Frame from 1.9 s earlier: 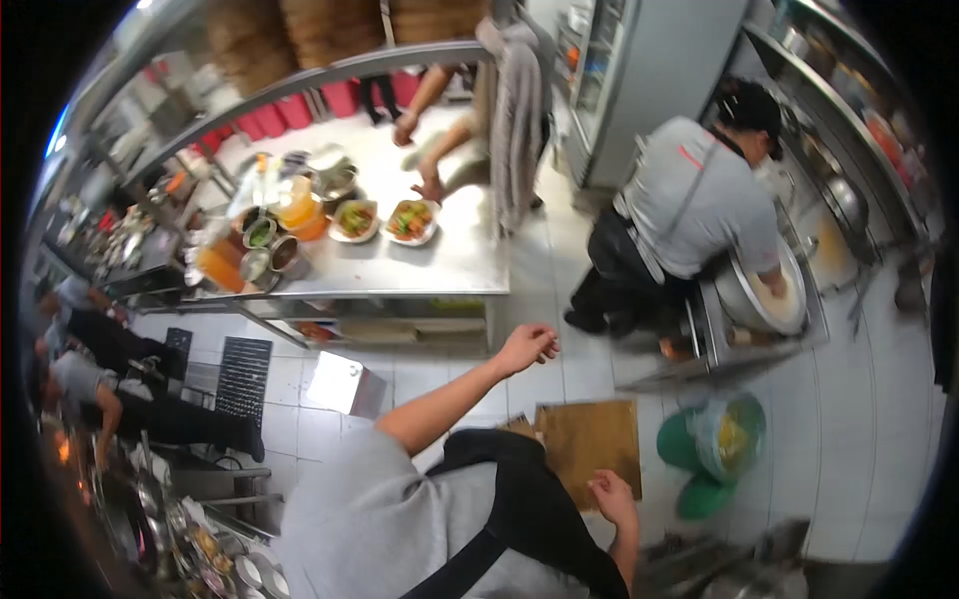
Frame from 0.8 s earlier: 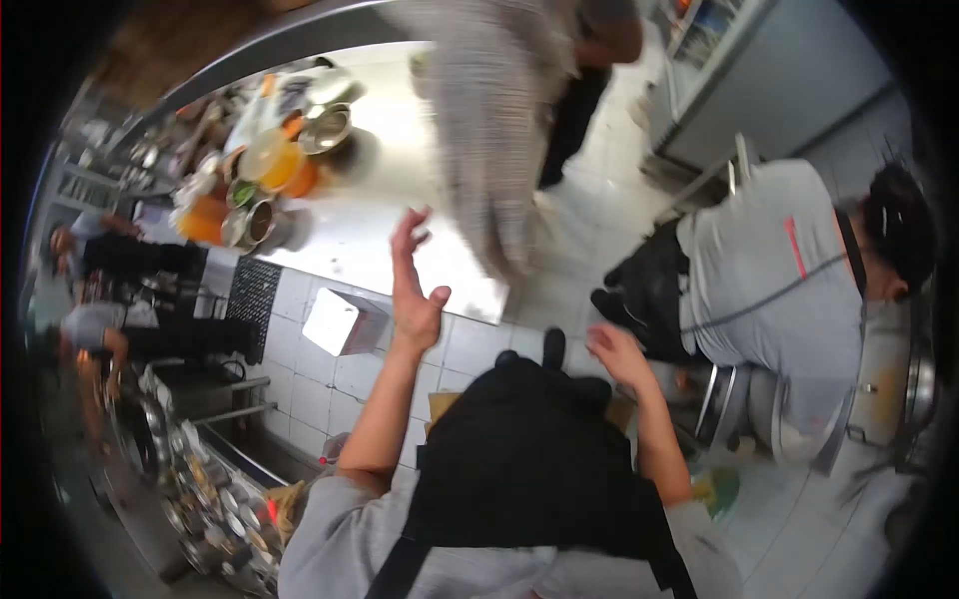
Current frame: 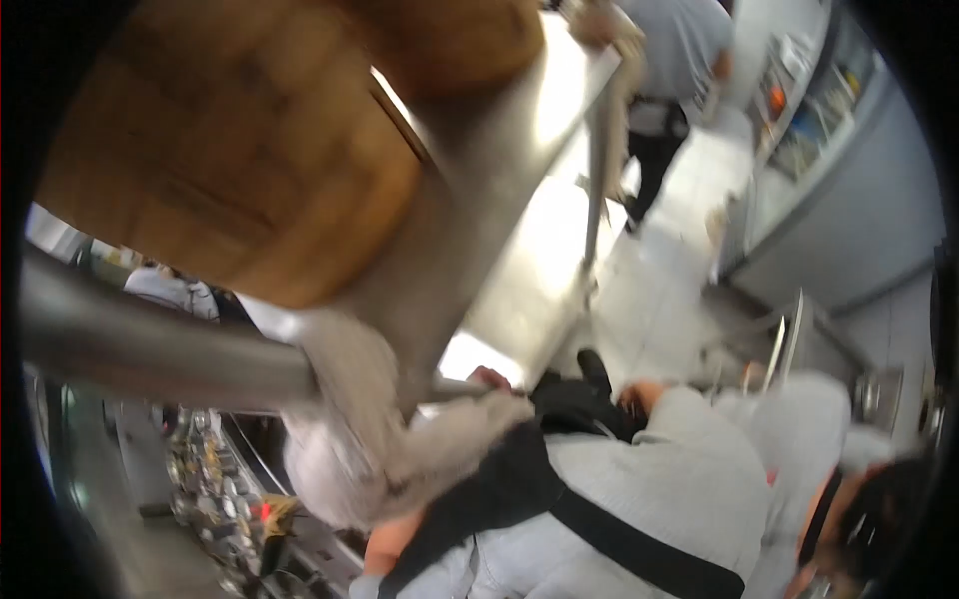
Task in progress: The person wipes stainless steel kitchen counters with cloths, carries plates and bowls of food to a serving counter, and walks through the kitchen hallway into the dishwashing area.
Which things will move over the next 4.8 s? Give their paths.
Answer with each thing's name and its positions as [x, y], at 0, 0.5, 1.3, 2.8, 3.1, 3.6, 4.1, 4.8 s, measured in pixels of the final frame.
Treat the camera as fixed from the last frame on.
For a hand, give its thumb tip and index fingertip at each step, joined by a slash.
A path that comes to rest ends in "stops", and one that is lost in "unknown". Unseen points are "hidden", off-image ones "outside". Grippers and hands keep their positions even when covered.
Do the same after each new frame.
stacked steel mixing bowls: [387, 219] [387, 219] [387, 219] [317, 95] [258, 129] [257, 129] [257, 129] hidden
left hand: [498, 393]/[496, 383] [517, 365]/[513, 365] [570, 178]/[573, 183] [317, 110]/[319, 112] [265, 137]/[265, 137] [249, 143]/[256, 150] [308, 36]/[304, 33] outside
right hand: [620, 401]/[622, 400] [633, 308]/[631, 313] [616, 84]/[605, 88] [392, 78]/[390, 83] [430, 94]/[431, 97] [423, 87]/[426, 89] [320, 85]/[306, 92] [263, 94]/[254, 108]

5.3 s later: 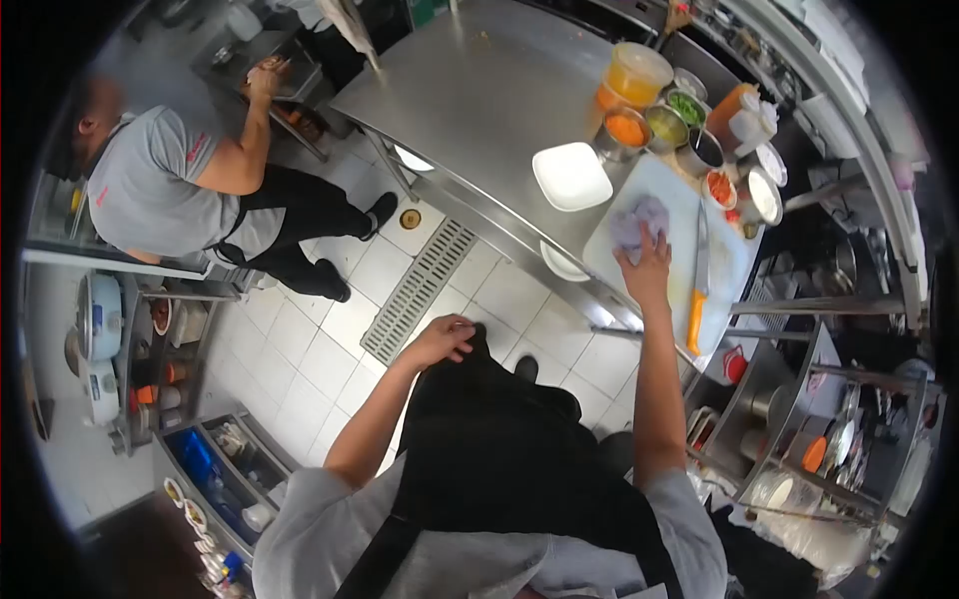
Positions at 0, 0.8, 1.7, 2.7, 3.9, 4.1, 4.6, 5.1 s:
purple wiping cloth: [640, 225] [542, 108] [622, 61] [489, 52] [455, 113] [519, 139] [580, 90] [348, 138]
left hand: [470, 331]/[470, 326] [364, 116]/[366, 114] [462, 36]/[458, 28] [362, 142]/[380, 130] [365, 160]/[376, 162] [359, 167]/[367, 171] [313, 182]/[316, 192] [321, 207]/[314, 215]
right hand: [622, 253]/[642, 227] [535, 104]/[556, 95] [608, 48]/[621, 43] [486, 48]/[476, 37] [451, 111]/[451, 100] [496, 138]/[509, 116] [571, 68]/[583, 67] [345, 114]/[346, 109]

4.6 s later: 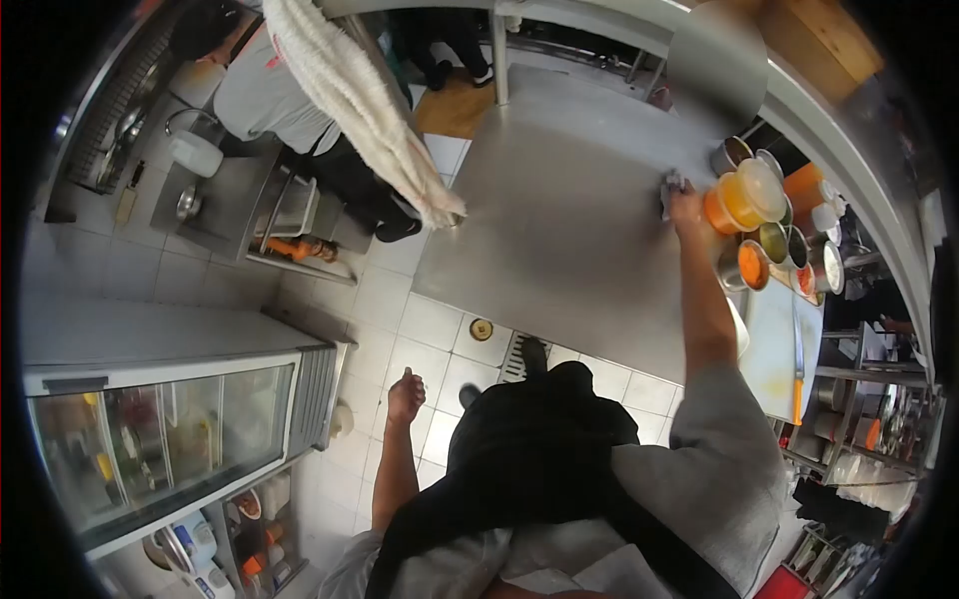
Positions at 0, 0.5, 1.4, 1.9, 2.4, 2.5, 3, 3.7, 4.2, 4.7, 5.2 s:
purple wiping cloth: [673, 193] [458, 329] [593, 267] [593, 267] [593, 267] [593, 267] [686, 235] [664, 511] [647, 565] [623, 549] [656, 500]
left hand: [405, 364]/[416, 376] [420, 383]/[417, 393] [644, 443]/[636, 449] [584, 477]/[591, 472] [468, 385]/[461, 365] [559, 351]/[554, 319] [674, 248]/[694, 231] [674, 512]/[684, 515] [659, 570]/[670, 568] [620, 494]/[631, 486] [686, 482]/[707, 457]
right hand: [673, 179]/[679, 171] [464, 321]/[457, 307] [583, 567]/[578, 567] [578, 549]/[580, 546] [630, 500]/[627, 500] [622, 489]/[620, 489] [626, 468]/[623, 468] [667, 517]/[669, 502] [637, 568]/[654, 564] [644, 581]/[647, 576] [673, 535]/[680, 514]

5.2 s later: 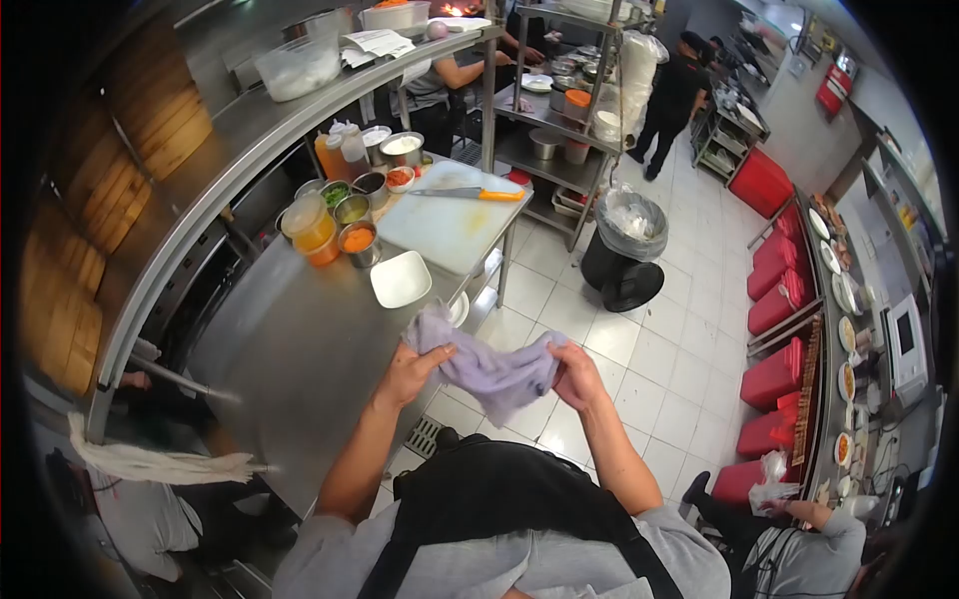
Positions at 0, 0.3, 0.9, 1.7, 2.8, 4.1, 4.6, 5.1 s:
purple wiping cloth: [491, 370] [512, 324] [526, 310] [376, 324] [364, 357] [332, 337] stops
left hand: [451, 347]/[448, 320] [428, 323]/[446, 306] [454, 318]/[465, 298] [303, 284]/[302, 272] [375, 364]/[381, 345] [332, 270]/[314, 261] [509, 138]/[503, 127] [549, 101]/[547, 102]
right hand: [553, 347]/[536, 339] [596, 314]/[582, 306] [628, 298]/[620, 284] [352, 271]/[348, 248] [428, 115]/[431, 114] [535, 182]/[504, 171] [601, 176]/[598, 172] [652, 214]/[651, 218]

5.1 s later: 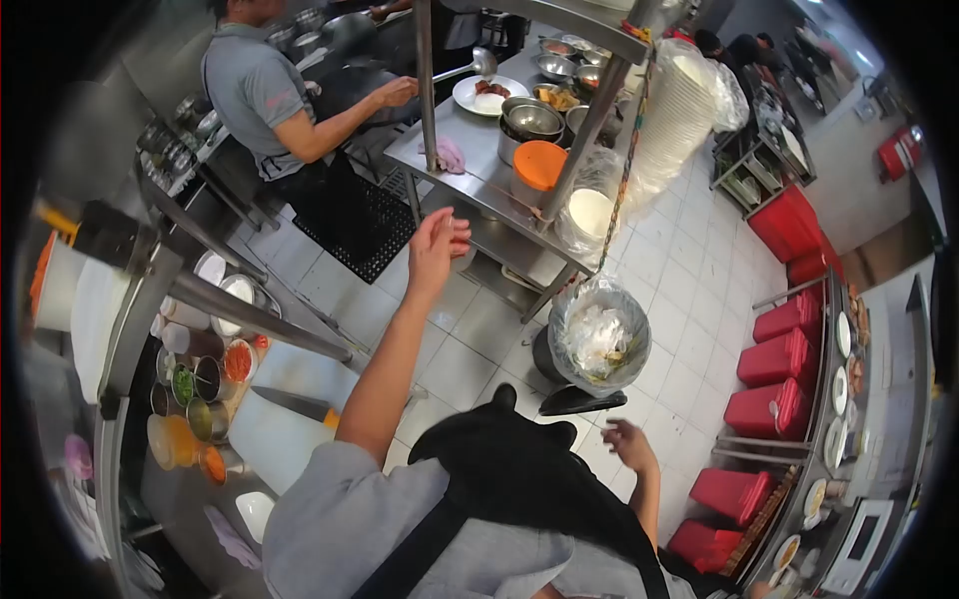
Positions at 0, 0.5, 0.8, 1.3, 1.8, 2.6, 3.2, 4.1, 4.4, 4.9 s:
white plate of rice and glazed chicken: [489, 94] [489, 94] [487, 88] [485, 78] [482, 65] [482, 180] [668, 405] [780, 444] [795, 434] [811, 402]
left hand: [452, 219]/[455, 209] [471, 122]/[473, 123] [483, 109]/[489, 112] [482, 97]/[487, 99] [486, 60]/[493, 61] [429, 204]/[437, 195] [632, 381]/[635, 375] [766, 423]/[762, 422] [781, 418]/[776, 416] [796, 394]/[791, 391]
right hand: [605, 430]/[606, 422] [595, 329]/[597, 323] [575, 333]/[580, 334] [561, 331]/[565, 329] [558, 339]/[563, 334] [599, 488]/[606, 482] [731, 526]/[725, 524] [832, 526]/[837, 507] [834, 496]/[836, 486] [828, 416]/[824, 412]

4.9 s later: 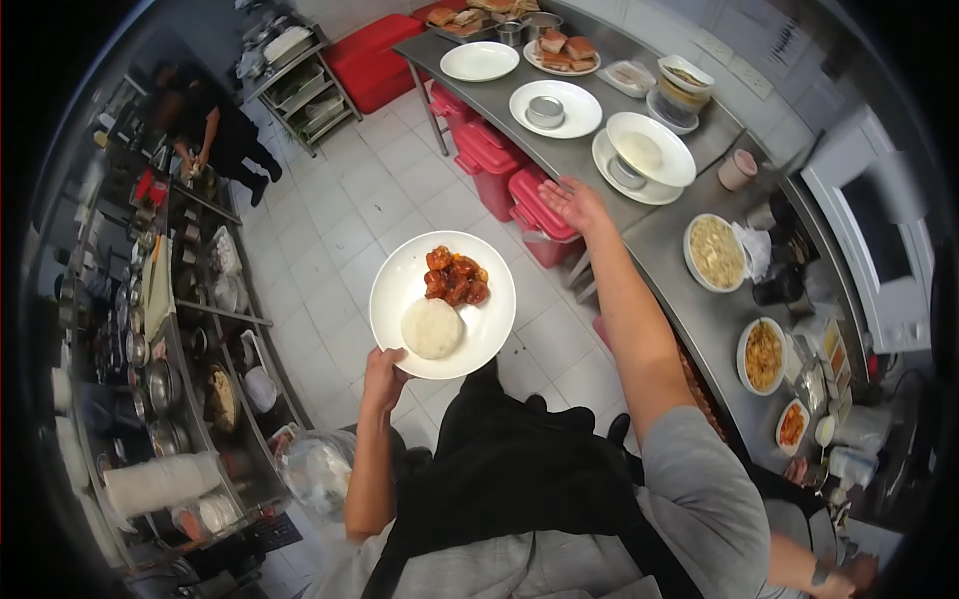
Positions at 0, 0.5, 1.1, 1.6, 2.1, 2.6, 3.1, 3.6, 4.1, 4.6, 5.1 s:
white plate of rice and glazed chicken: [442, 304] [436, 187] [556, 214] [631, 265] [668, 254] [711, 232] [716, 230] [716, 229] [716, 229] hidden hidden
white bowl of pale yellow food: [715, 252] [715, 252] [715, 252] [722, 286] [721, 322] [719, 322] [719, 317] [719, 317] [719, 317] hidden hidden
left hand: [401, 348]/[410, 334] [387, 215]/[394, 212] [502, 202]/[512, 206] [581, 254]/[588, 256] [626, 242]/[631, 246] [680, 223]/[683, 228] [692, 217]/[690, 228] [609, 248]/[602, 257] [418, 430]/[414, 449] [433, 473]/[437, 478] [476, 563]/[487, 563]
right hand: [567, 175]/[559, 175] [557, 136]/[544, 138] [698, 286]/[688, 284] [717, 315]/[709, 317] [714, 355]/[705, 352] [714, 357]/[701, 350] [715, 353]/[702, 346] [707, 356]/[691, 346] [692, 346]/[678, 340] [488, 348]/[494, 354] [479, 406]/[483, 405]

